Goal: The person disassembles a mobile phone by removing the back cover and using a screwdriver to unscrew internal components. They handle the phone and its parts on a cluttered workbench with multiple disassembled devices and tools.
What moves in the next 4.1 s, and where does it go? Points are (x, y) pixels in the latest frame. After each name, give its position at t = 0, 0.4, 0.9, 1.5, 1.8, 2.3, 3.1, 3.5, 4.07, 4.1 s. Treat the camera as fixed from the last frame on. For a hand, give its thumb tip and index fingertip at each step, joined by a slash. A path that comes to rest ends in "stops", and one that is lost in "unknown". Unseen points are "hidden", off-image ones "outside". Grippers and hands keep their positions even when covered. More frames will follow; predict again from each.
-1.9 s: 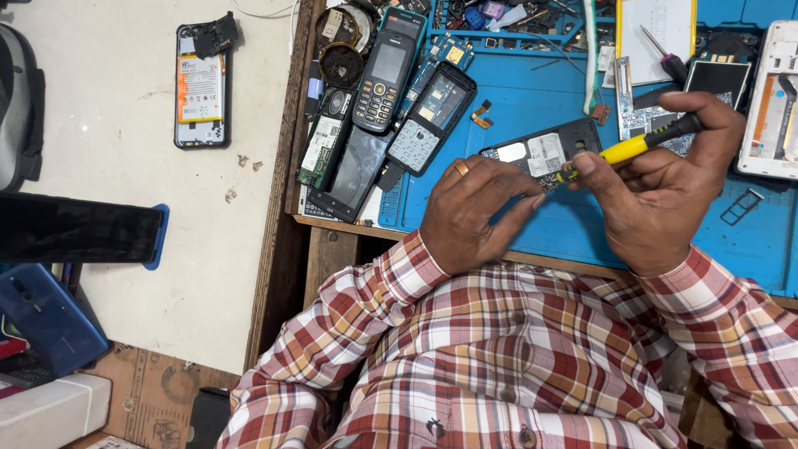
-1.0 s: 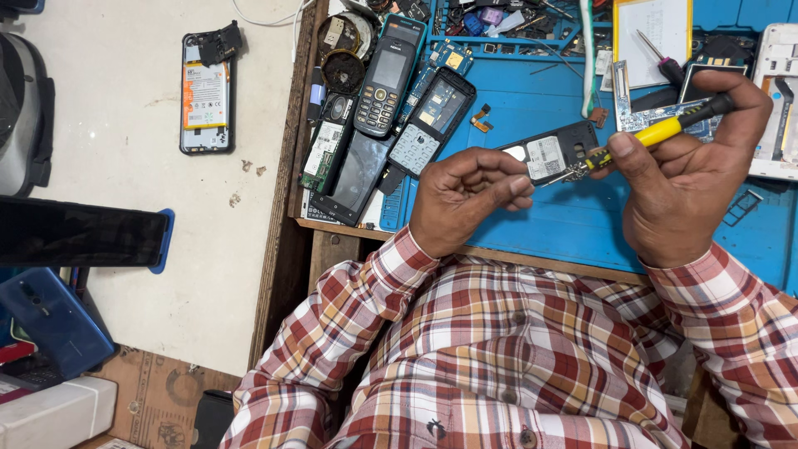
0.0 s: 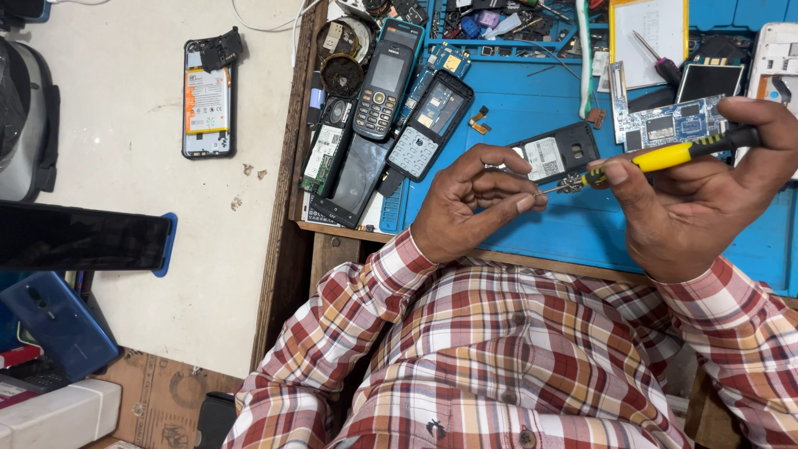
yellow and black screwdriver: (661, 157) (659, 160) (636, 189) (639, 175) (649, 166) (606, 163) (586, 174) stops
left hand: (525, 202)/(523, 168) (523, 202)/(519, 169) (524, 202)/(519, 174) (521, 200)/(512, 189) (510, 181)/(504, 165) (522, 194)/(521, 132) (520, 197)/(516, 132) (520, 197)/(517, 135) (522, 196)/(514, 165) (522, 196)/(514, 165)
right hand: (619, 164)/(696, 112) (619, 166)/(717, 114) (593, 192)/(692, 156) (594, 192)/(712, 129) (596, 182)/(721, 116) (578, 175)/(650, 114) (559, 185)/(610, 139) (558, 183)/(598, 130) (565, 182)/(613, 133) (564, 183)/(612, 134)

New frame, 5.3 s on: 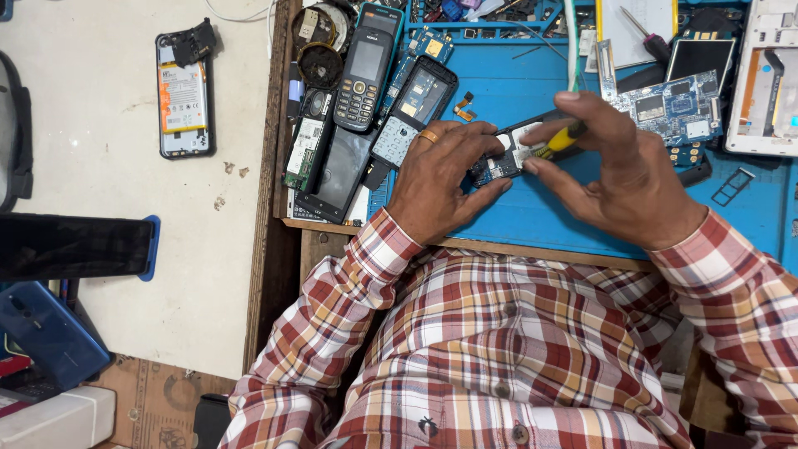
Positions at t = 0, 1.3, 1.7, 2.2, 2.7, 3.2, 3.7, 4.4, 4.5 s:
yellow and black screwdriver: (560, 140) (556, 146) (562, 160) (554, 171) (550, 157) (559, 139) (552, 144) (563, 148) (547, 152)
black phone with open back and white label: (521, 147) (523, 148) (526, 160) (519, 177) (517, 155) (513, 148) (512, 144) (526, 146) (510, 149)
left hand: (504, 184)/(495, 146) (507, 186)/(496, 132) (513, 199)/(501, 142) (509, 213)/(495, 156) (508, 193)/(493, 138) (504, 186)/(488, 130) (503, 186)/(490, 128) (511, 186)/(501, 129) (506, 186)/(494, 127)
right hand: (534, 173)/(568, 105) (529, 166)/(576, 100) (528, 184)/(576, 112) (532, 199)/(559, 131) (522, 178)/(559, 123) (520, 169)/(560, 100) (524, 174)/(552, 118) (525, 173)/(558, 106) (528, 179)/(547, 109)

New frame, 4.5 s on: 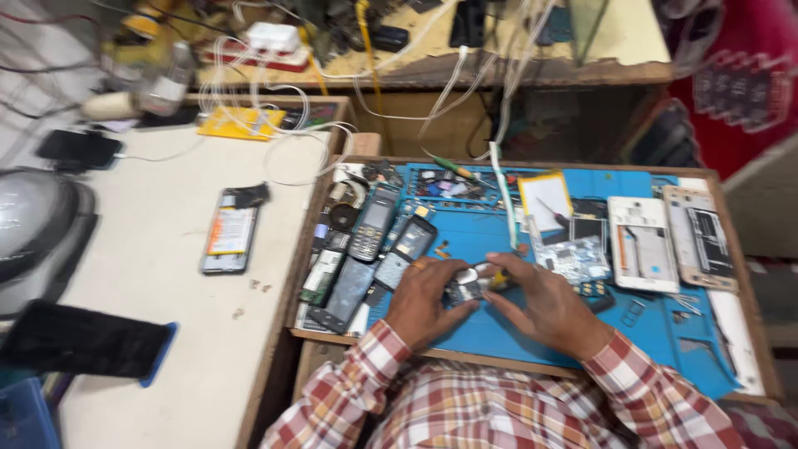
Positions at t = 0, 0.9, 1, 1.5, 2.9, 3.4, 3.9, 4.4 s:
yellow and black screwdriver: (499, 281) (494, 280) (495, 282) (499, 275) (495, 290) (503, 280) (560, 261) (570, 255)
right hand: (490, 301)/(495, 253) (486, 302)/(489, 257) (486, 298)/(486, 260) (480, 284)/(499, 251) (476, 298)/(493, 266) (483, 294)/(506, 255) (524, 270)/(572, 234) (537, 262)/(583, 225)

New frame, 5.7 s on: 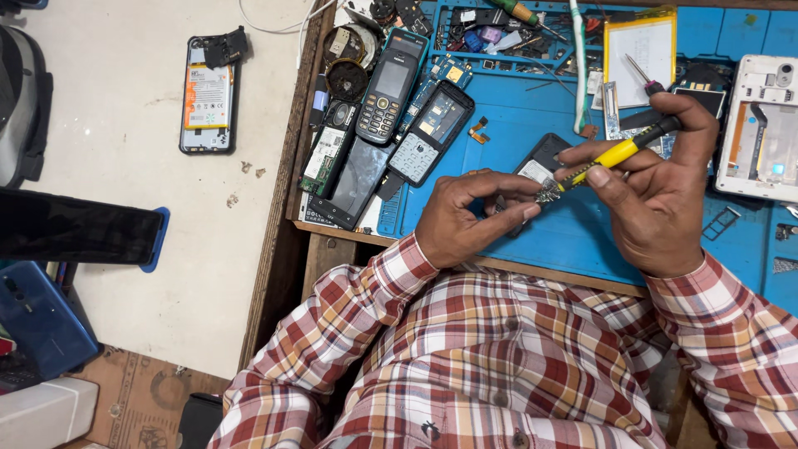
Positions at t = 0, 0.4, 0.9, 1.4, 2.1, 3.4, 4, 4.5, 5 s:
yellow and black screwdriver: (615, 153) (611, 154) (615, 154) (611, 162) (609, 169) (618, 160) (616, 160) (665, 147) (674, 147)
left hand: (531, 215)/(537, 190) (529, 212)/(531, 187) (528, 206)/(524, 188) (525, 203)/(521, 193) (521, 196)/(521, 187) (530, 194)/(525, 179) (527, 194)/(521, 187) (509, 176)/(502, 164) (521, 188)/(512, 171)
right hand: (595, 170)/(649, 110) (593, 165)/(645, 109) (591, 159)/(643, 119) (589, 167)/(644, 129) (590, 177)/(635, 132) (599, 168)/(634, 126) (599, 170)/(633, 126) (642, 153)/(702, 100) (647, 155)/(731, 91)

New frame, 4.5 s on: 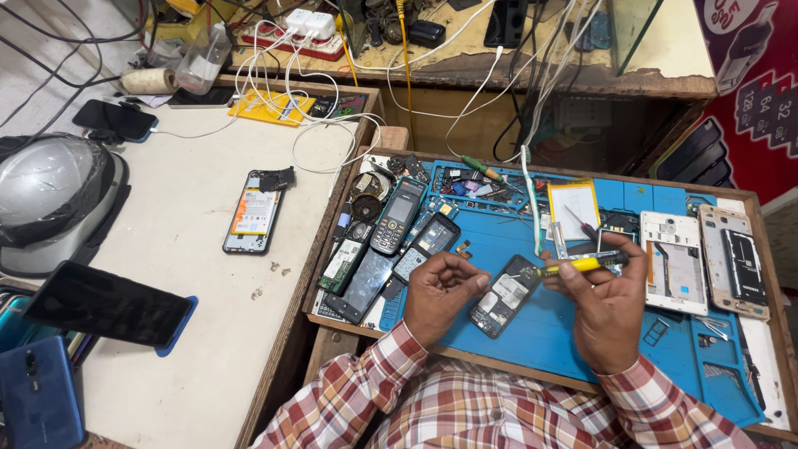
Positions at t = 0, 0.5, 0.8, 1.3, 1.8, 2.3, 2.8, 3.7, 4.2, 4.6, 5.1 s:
yellow and black screwdriver: (583, 264) (587, 264) (581, 268) (578, 266) (576, 267) (575, 270) (577, 259) (596, 256) (578, 266) (540, 274) (536, 279)
left hand: (480, 281)/(475, 272) (489, 291)/(482, 278) (492, 294)/(486, 277) (495, 288)/(482, 270) (501, 286)/(488, 269) (501, 289)/(491, 274) (504, 287)/(492, 272) (516, 274)/(505, 261) (497, 278)/(491, 259) (491, 328)/(482, 270) (487, 328)/(484, 271)
right hand: (568, 267)/(600, 236) (570, 268)/(613, 230) (566, 270)/(607, 236) (561, 274)/(603, 231) (559, 279)/(601, 235) (558, 280)/(598, 238) (561, 273)/(597, 230) (577, 268)/(625, 226) (563, 271)/(604, 239) (529, 281)/(557, 252) (528, 282)/(552, 253)

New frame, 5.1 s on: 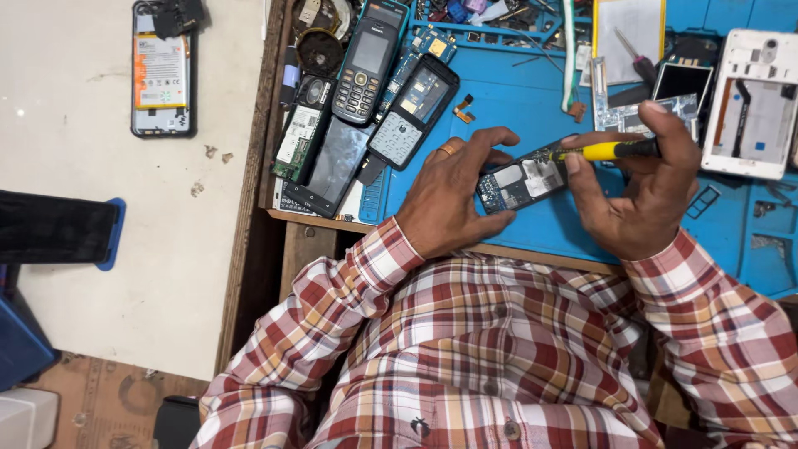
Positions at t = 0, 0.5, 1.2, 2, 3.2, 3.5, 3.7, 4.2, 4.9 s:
yellow and black screwdriver: (598, 151) (591, 156) (568, 142) (555, 145) (560, 146) (561, 143) (556, 142) (558, 151) (550, 154)
black phone with open back and white label: (534, 176) (533, 178) (530, 182) (524, 181) (526, 183) (528, 183) (528, 187) (527, 187) (523, 193)
right hand: (577, 154)/(647, 107) (569, 158)/(637, 115) (550, 164)/(595, 100) (529, 165)/(571, 109) (523, 169)/(570, 109) (527, 170)/(572, 106) (523, 162)/(575, 100) (522, 168)/(565, 118) (522, 169)/(565, 126)

